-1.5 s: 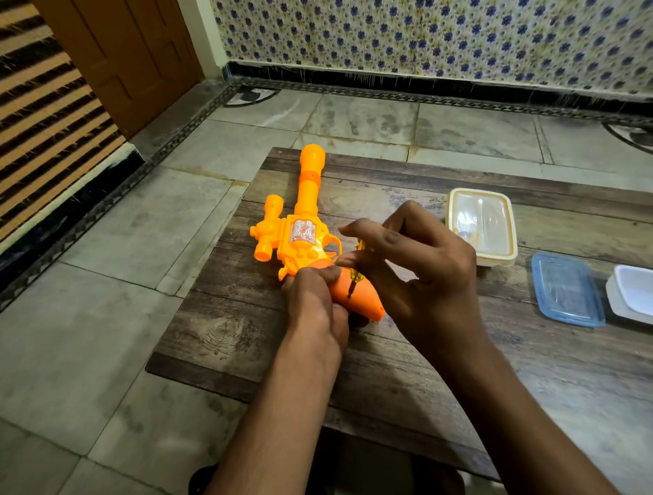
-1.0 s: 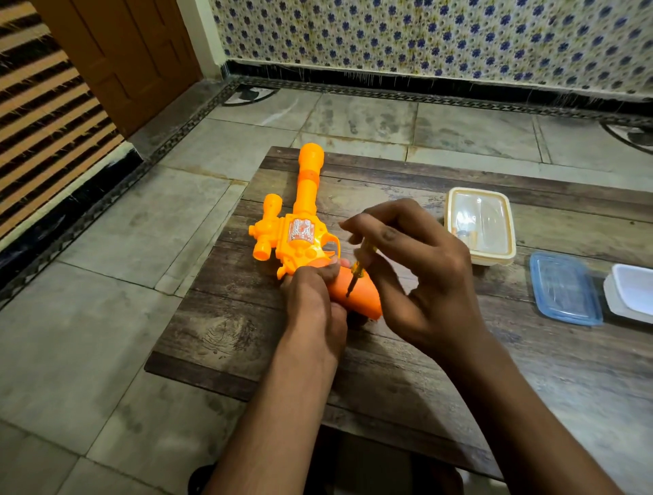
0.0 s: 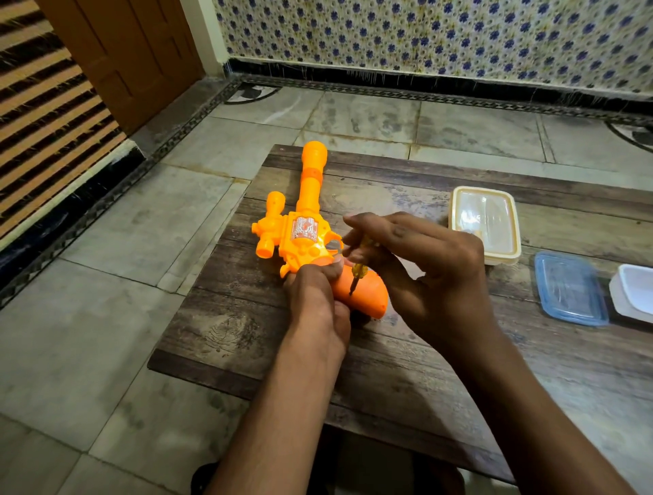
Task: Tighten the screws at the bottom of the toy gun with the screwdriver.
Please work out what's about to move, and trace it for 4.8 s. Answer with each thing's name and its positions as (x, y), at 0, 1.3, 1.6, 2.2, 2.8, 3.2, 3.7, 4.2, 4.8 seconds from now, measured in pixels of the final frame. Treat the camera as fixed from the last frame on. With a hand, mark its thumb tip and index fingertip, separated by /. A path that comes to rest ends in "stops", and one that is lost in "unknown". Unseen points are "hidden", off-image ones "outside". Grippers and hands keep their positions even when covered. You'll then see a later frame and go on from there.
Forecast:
yellow screwdriver: (360, 266) (359, 263) (366, 259) (375, 249) (355, 256) (365, 249) (363, 259) (361, 248) (364, 245)
right hand: (364, 241)/(356, 214) (373, 248)/(352, 219) (364, 248)/(363, 225) (348, 248)/(362, 223) (346, 250)/(348, 230) (348, 247)/(366, 226) (368, 248)/(363, 212) (355, 242)/(363, 221) (359, 234)/(367, 220)

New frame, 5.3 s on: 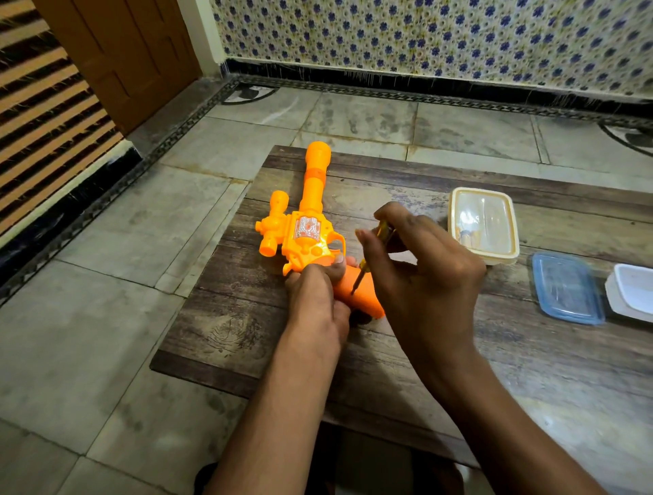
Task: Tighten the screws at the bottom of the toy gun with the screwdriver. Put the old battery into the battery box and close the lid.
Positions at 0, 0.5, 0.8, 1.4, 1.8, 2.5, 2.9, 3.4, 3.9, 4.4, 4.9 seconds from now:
yellow screwdriver: (371, 255) (387, 248) (394, 232) (394, 237) (395, 240) (415, 247) stops
blue plastic lid: (567, 289) (567, 289) (567, 289) (567, 289) (567, 289) (567, 289) (567, 289) (580, 320) (542, 281) (529, 258) (538, 289)
small white plastic container: (633, 293) (633, 293) (633, 293) (633, 293) (633, 293) (633, 293) (608, 277) (573, 280) (533, 318) (533, 327) (533, 327)
left hand: (348, 265)/(337, 249) (345, 266)/(329, 257) (338, 260)/(314, 273) (346, 262)/(308, 286) (341, 263)/(301, 289) (523, 305)/(533, 293) (557, 322)/(562, 308) (547, 334)/(557, 329) (487, 271)/(510, 284) (480, 267)/(496, 256) (494, 264)/(506, 261)
right hand: (372, 231)/(384, 218) (393, 245)/(394, 233) (394, 257)/(386, 246) (384, 273)/(387, 260) (383, 277)/(386, 262) (592, 258)/(584, 249) (639, 310)/(632, 296) (616, 323)/(602, 311) (563, 358)/(563, 354) (570, 295)/(560, 277) (567, 282)/(561, 284)

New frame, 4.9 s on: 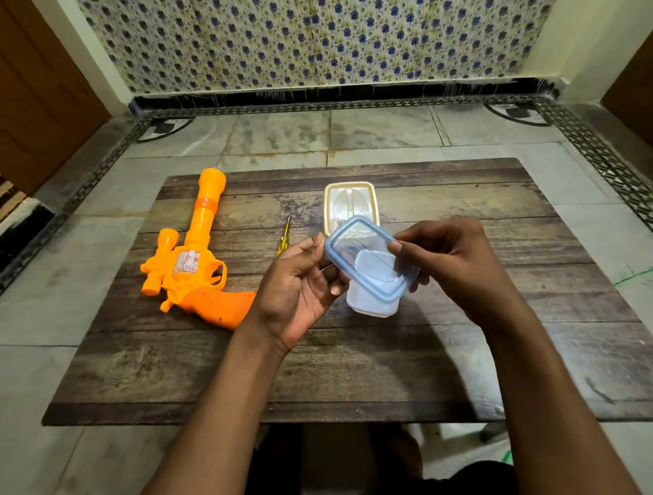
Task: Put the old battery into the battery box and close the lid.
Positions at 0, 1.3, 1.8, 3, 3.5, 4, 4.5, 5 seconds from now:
yellow screwdriver: (284, 241) (284, 241) (284, 241) (284, 241) (286, 238) (288, 235) (293, 227) (269, 214)
blue plastic lid: (370, 257) (377, 283) (374, 281) (330, 267) (329, 257) (346, 237) (336, 241) (305, 231)
small white plastic container: (373, 291) (377, 293) (374, 290) (331, 273) (329, 262) (346, 242) (336, 246) (306, 236)
left hand: (330, 245)/(341, 240) (359, 248)/(362, 253) (351, 248)/(350, 273) (292, 222)/(313, 251) (282, 218)/(296, 245) (282, 245)/(273, 240) (316, 217)/(323, 231) (288, 206)/(297, 225)
right hand: (391, 246)/(388, 248) (409, 282)/(406, 290) (395, 269)/(392, 262) (345, 214)/(348, 260) (347, 221)/(352, 262) (367, 214)/(371, 247) (356, 216)/(358, 241) (375, 196)/(393, 210)

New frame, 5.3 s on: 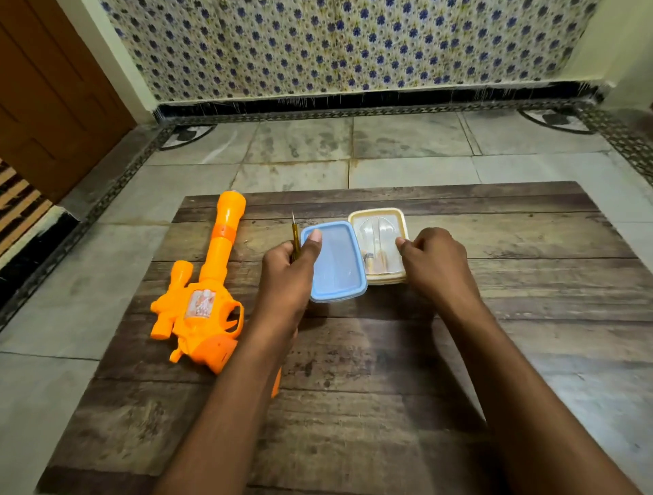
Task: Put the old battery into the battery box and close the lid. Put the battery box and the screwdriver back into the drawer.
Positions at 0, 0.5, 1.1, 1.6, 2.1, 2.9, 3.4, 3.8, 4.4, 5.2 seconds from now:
yellow screwdriver: (297, 242) (283, 126) hidden hidden hidden hidden hidden outside outside outside
cream lidded box with batteries: (380, 245) (442, 63) hidden hidden hidden hidden hidden hidden outside outside
blue plastic lid: (333, 260) (329, 163) hidden hidden hidden hidden hidden outside outside outside
small white plastic container: (334, 266) (331, 170) hidden hidden hidden hidden hidden outside outside outside
left hand: (318, 226)/(314, 257) (310, 107)/(308, 151) unknown
right hand: (405, 236)/(415, 261) (463, 130)/(436, 130) unknown

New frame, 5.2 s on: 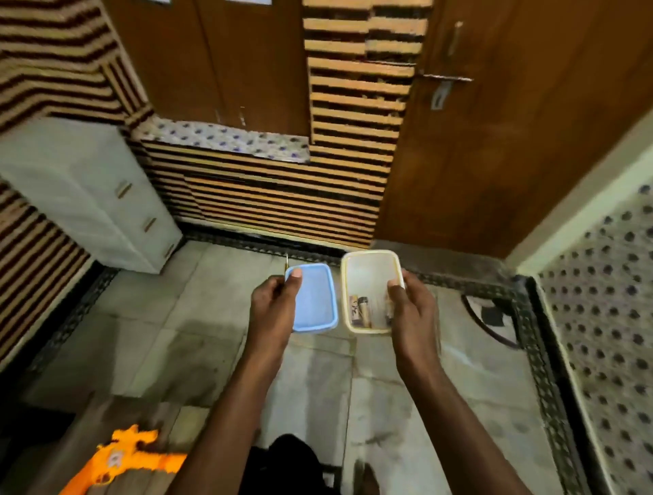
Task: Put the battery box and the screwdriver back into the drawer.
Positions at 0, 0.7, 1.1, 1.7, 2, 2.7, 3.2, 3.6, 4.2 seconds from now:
yellow screwdriver: (286, 272) (150, 140) (98, 125) (42, 120) (35, 135) (36, 151) (36, 157) (43, 153) (44, 153)
cream lidded box with batteries: (371, 291) (205, 120) (150, 96) (91, 100) (77, 113) (76, 128) stops
blue plastic lid: (312, 297) (168, 142) (117, 114) (61, 106) (51, 125) (54, 140) stops
small white plastic container: (312, 300) (169, 145) (119, 117) (63, 108) (52, 127) (55, 142) stops
left hand: (296, 269)/(296, 295) (151, 127)/(160, 143) (100, 106)/(109, 120) (46, 107)/(53, 114) (38, 123)/(44, 131) (33, 139)/(42, 150) (40, 151)/(37, 154) (46, 147)/(42, 149) (83, 166)/(78, 161)
right hand: (393, 280)/(388, 269) (222, 123)/(220, 113) (162, 98)/(157, 96) (97, 97)/(97, 97) (84, 108)/(88, 112) (82, 126)/(86, 129) (86, 127)/(92, 127) (105, 134)/(107, 130) (136, 186)/(131, 186)

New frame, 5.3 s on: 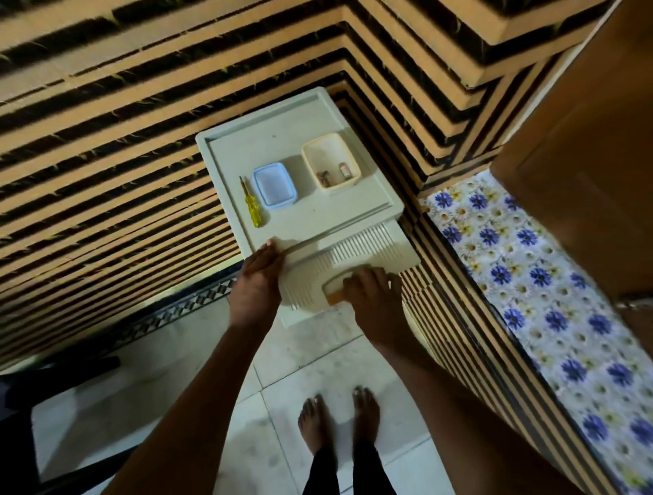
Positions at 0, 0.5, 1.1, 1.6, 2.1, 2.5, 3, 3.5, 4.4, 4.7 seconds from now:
cream lidded box with batteries: (331, 162) (331, 162) (331, 163) (357, 193) (395, 285) (369, 281) (354, 257) (346, 252) hidden hidden
blue plastic lid: (274, 185) (274, 185) (281, 182) (296, 186) (343, 300) (334, 287) hidden hidden hidden hidden
small white plastic container: (276, 188) (276, 188) (282, 185) (297, 189) (343, 301) (335, 289) hidden hidden hidden hidden
grey drawer flap with orange handle: (345, 269) (327, 263) (337, 260) stops
left hand: (277, 282)/(282, 254) (278, 266)/(281, 253) (273, 194)/(261, 180) (284, 203)/(285, 205) (330, 310)/(330, 307) (326, 298)/(325, 297) unknown
right hand: (360, 283)/(354, 285) (327, 257)/(344, 247) (350, 172)/(358, 169) (379, 211)/(385, 203) (420, 299)/(423, 294) (387, 294)/(387, 291) (360, 261)/(367, 254) (356, 249)/(367, 247) (372, 253)/(373, 249) (338, 231)/(343, 220)

